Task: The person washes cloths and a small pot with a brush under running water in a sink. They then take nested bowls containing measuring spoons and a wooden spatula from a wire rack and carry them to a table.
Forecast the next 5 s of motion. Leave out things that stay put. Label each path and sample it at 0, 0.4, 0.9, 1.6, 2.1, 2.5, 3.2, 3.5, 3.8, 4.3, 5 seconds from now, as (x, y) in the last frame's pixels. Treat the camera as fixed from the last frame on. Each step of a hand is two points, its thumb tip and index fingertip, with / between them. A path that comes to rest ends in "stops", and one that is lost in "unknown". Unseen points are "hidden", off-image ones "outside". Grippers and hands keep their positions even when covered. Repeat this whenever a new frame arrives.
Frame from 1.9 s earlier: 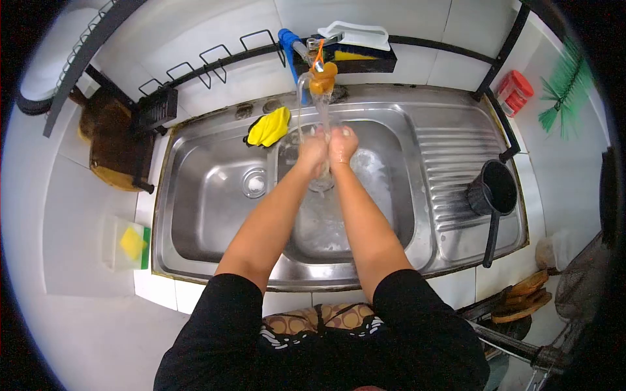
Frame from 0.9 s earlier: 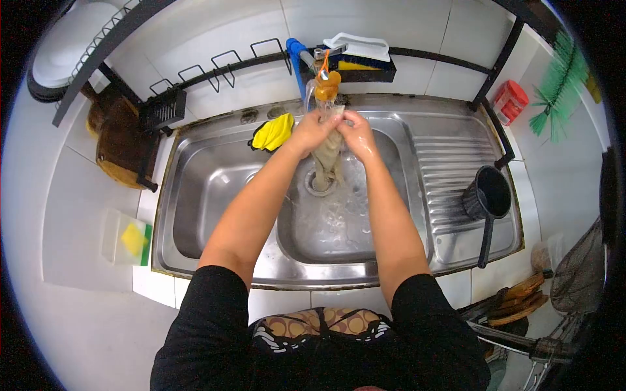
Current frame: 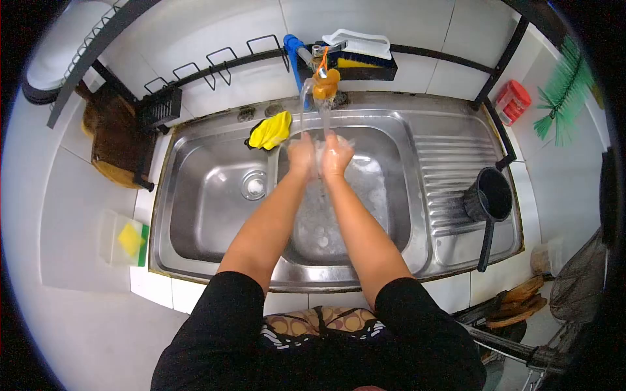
beige cloth: (318, 156) (318, 175) (318, 158) (322, 164) (322, 164) (323, 164) (318, 161) (341, 155) (327, 172) (323, 167) (330, 170)
left hand: (304, 134)/(310, 145) (315, 147)/(314, 155) (325, 125)/(314, 122) (325, 126)/(319, 116) (331, 118)/(323, 112) (330, 118)/(322, 114) (332, 121)/(325, 113) (336, 111)/(340, 116) (322, 154)/(338, 160) (315, 155)/(322, 163) (341, 125)/(336, 119)
right hand: (328, 134)/(325, 141) (314, 140)/(318, 146) (324, 128)/(318, 120) (324, 133)/(325, 129) (332, 138)/(328, 133) (340, 144)/(337, 139) (343, 126)/(339, 122) (357, 162)/(337, 162) (330, 154)/(331, 157) (329, 151)/(328, 154) (347, 144)/(346, 141)

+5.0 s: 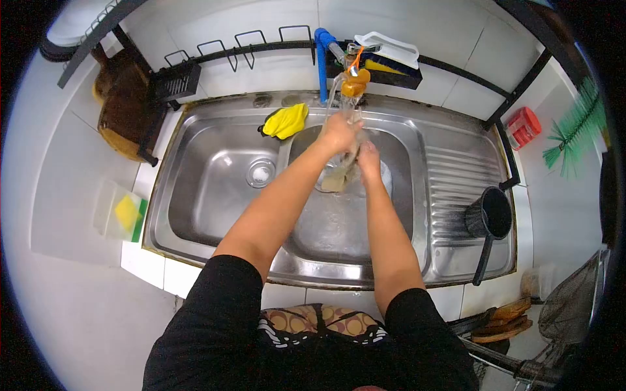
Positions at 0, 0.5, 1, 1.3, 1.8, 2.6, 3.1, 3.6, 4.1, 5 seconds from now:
beige cloth: (341, 168) (330, 172) (307, 165) (303, 163) (329, 164) (322, 153) (332, 132) (330, 167) (338, 173) (324, 157)
yellow and dark grey cloth: (285, 121) (285, 121) (285, 121) (289, 121) (351, 160) (348, 161) (338, 138) (331, 144) (342, 151) (323, 146)
left hand: (361, 125)/(356, 118) (338, 143)/(338, 137) (274, 125)/(270, 131) (269, 123)/(264, 128) (344, 131)/(342, 127) (340, 120)/(333, 114) (340, 105)/(334, 102) (313, 147)/(332, 155) (317, 131)/(329, 136) (303, 146)/(323, 156)
right hand: (361, 145)/(359, 142) (341, 123)/(336, 126) (354, 139)/(350, 141) (348, 136)/(342, 140) (349, 138)/(353, 136) (346, 137)/(344, 136) (316, 156)/(340, 139) (332, 140)/(328, 123) (354, 150)/(351, 137) (330, 135)/(331, 127)

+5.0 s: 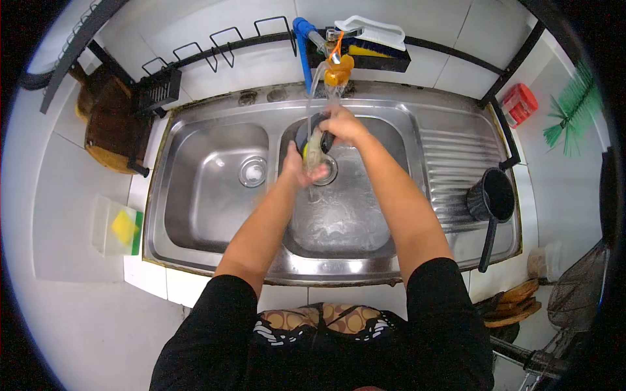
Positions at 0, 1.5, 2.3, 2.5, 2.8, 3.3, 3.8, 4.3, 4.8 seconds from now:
beige cloth: (315, 151) hidden hidden hidden (355, 143) hidden hidden hidden (328, 124)
yellow and dark grey cloth: (313, 139) (326, 143) (336, 126) (336, 132) (346, 144) (312, 141) (329, 125) (329, 133) (346, 138)
left hand: (293, 141)/(315, 149) (311, 134)/(338, 144) (307, 111)/(320, 111) (325, 107)/(325, 110) (353, 145)/(352, 138) (289, 142)/(310, 145) (298, 120)/(325, 113) (304, 123)/(319, 119) (328, 122)/(333, 121)
right hand: (318, 127)/(319, 118) (313, 135)/(307, 119) (338, 107)/(343, 103) (342, 111)/(336, 114) (327, 124)/(319, 128) (314, 133)/(312, 118) (339, 122)/(338, 104) (330, 114)/(333, 108) (356, 116)/(348, 116)

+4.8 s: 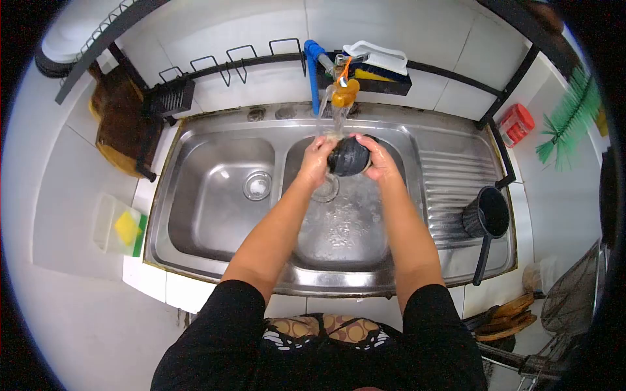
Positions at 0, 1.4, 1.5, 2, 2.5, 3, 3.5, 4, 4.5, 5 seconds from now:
beige cloth: (333, 143) hidden hidden (314, 150) (317, 149) (320, 148) (321, 152) hidden hidden hidden
yellow and dark grey cloth: (349, 156) (329, 153) (334, 152) (330, 166) (332, 166) (333, 166) (339, 169) (333, 191) (322, 204) (312, 216)
chrome faucet lever: (354, 58) (346, 62) (342, 69) (342, 69) (342, 69) (342, 69) (342, 69) (342, 69) (342, 69) hidden
left hand: (333, 141)/(337, 140) (365, 71)/(358, 70) (337, 67)/(326, 54) (290, 141)/(323, 141) (351, 159)/(346, 161) (301, 145)/(322, 157) (321, 146)/(323, 147) (366, 237)/(363, 233) (363, 254)/(368, 249) (305, 190)/(297, 192)
right hand: (359, 136)/(352, 136) (329, 129)/(335, 126) (332, 128)/(340, 125) (326, 159)/(329, 145) (344, 145)/(332, 148) (349, 147)/(348, 149) (361, 146)/(353, 149) (305, 172)/(321, 191) (309, 220)/(318, 223) (461, 208)/(471, 201)

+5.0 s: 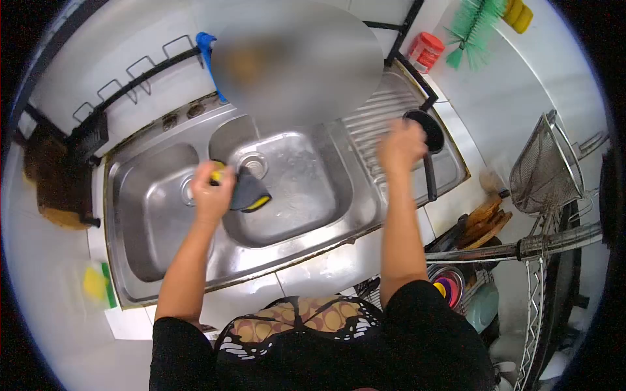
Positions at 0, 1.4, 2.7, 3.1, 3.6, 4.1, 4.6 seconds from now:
beige cloth: hidden (172, 272) (167, 314) (183, 317) (287, 204) (398, 205) (318, 258)
yellow and dark grey cloth: (246, 191) (163, 261) (156, 310) (170, 312) (298, 208) (403, 213) (230, 275)
left hand: (230, 169)/(223, 173) (128, 251)/(131, 261) (120, 314)/(124, 317) (130, 314)/(136, 317) (276, 207)/(255, 190) (199, 284)/(202, 280) (167, 307)/(170, 303)
right hand: (388, 135)/(395, 125) (250, 24)/(243, 30) (255, 113)/(254, 116) (293, 144)/(285, 134) (320, 217)/(311, 187) (393, 229)/(412, 210) (242, 290)/(239, 265)

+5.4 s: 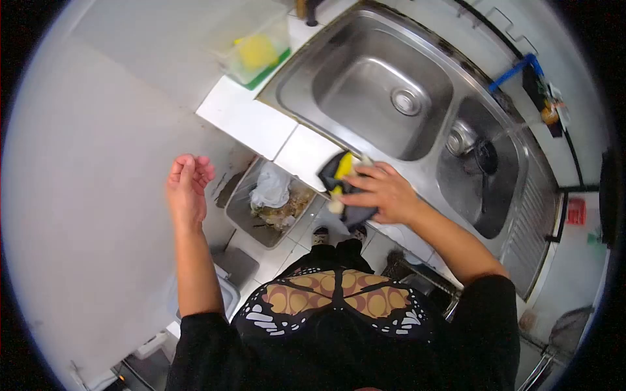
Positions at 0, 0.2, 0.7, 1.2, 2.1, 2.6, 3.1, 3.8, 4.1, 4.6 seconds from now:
beige cloth: (350, 186) (276, 162) (319, 96) (485, 137) (493, 155) (474, 166) (531, 157) (498, 158) (484, 159) (499, 145)
yellow and dark grey cloth: (346, 188) (284, 148) (333, 112) (492, 165) (485, 162) (489, 155) (514, 170) (483, 157) (493, 163) (510, 162)
small black pot with long handle: (481, 158) (481, 158) (481, 158) (481, 158) (481, 158) (491, 162) (503, 168) (494, 162) (488, 166) (501, 169)
left hand: (188, 158)/(193, 158) (168, 183)/(172, 183) (213, 180)/(217, 179) (477, 129)/(470, 120) (491, 158)/(493, 150) (473, 163)/(476, 159) (554, 161)/(553, 150) (478, 159)/(476, 156) (496, 153)/(493, 150) (515, 148)/(509, 141)
right hand: (368, 213)/(344, 200) (305, 168)/(281, 156) (340, 117)/(339, 92) (507, 143)/(492, 132) (491, 166)/(500, 153) (490, 175)/(493, 165) (522, 151)/(517, 150) (479, 167)/(479, 169) (481, 173)/(478, 170) (527, 146)/(526, 144)

